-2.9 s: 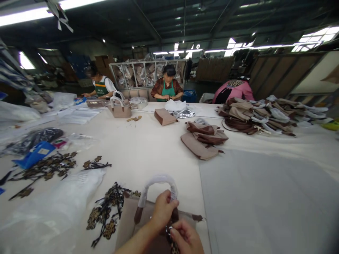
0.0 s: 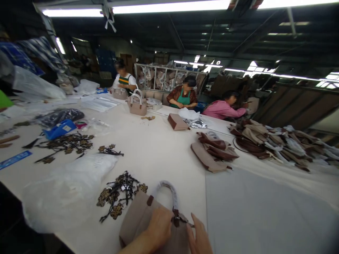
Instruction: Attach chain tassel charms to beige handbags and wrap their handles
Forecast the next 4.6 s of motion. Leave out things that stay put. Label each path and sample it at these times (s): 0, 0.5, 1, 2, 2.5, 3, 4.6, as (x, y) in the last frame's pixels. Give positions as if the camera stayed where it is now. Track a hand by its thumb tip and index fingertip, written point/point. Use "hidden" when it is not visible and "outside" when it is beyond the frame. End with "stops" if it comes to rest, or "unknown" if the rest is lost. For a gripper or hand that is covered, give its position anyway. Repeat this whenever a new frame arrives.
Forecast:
beige handbag with brown handles: (151, 224) (152, 218) (151, 220) hidden hidden hidden (146, 215)
flower charm with dark tassel: (183, 221) (183, 217) (183, 214) hidden hidden hidden hidden
left hand: (169, 226)/(175, 226) (136, 229)/(130, 206) (134, 236)/(123, 218) (126, 192)/(132, 190) (134, 176)/(132, 172) (138, 182)/(139, 184) (172, 200)/(170, 211)

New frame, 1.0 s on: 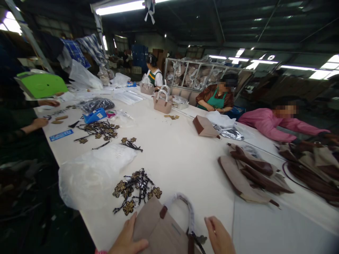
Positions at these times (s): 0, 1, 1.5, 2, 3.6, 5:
beige handbag with brown handles: (162, 231) hidden hidden hidden (161, 237) (154, 234)
left hand: (142, 244)/(134, 216) (140, 191)/(146, 190) (150, 175)/(148, 171) (154, 185)/(154, 187) (196, 232)/(192, 246) unknown

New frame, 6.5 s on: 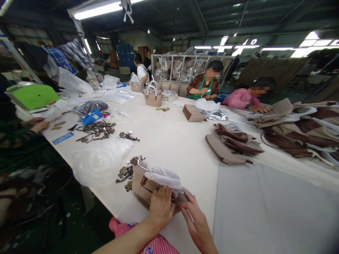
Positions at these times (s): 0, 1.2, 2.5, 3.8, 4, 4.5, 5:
flower charm with dark tassel: hidden (168, 207) (169, 205) (169, 205) (171, 209) (170, 210) (171, 213)
left hand: (171, 206)/(172, 191) (169, 206)/(170, 199) (169, 209)/(170, 200) stops
right hand: (183, 209)/(177, 209) (181, 210)/(179, 212) (176, 211)/(174, 219) (175, 205)/(175, 215) (175, 205)/(174, 212) (174, 207)/(172, 212) (174, 207)/(170, 210)

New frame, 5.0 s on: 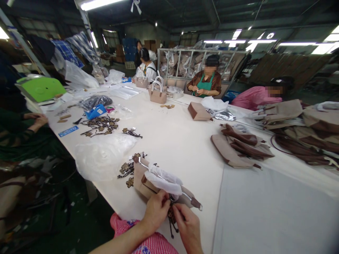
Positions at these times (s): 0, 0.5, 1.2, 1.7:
flower charm with dark tassel: (172, 213) (172, 212) (171, 206) (172, 204)
left hand: (167, 201)/(169, 202) (169, 200)/(171, 203) (168, 189)/(169, 192) (163, 189)/(161, 191)
right hand: (174, 207)/(171, 210) (174, 204)/(173, 210) (178, 196)/(176, 186) (179, 192)/(175, 188)

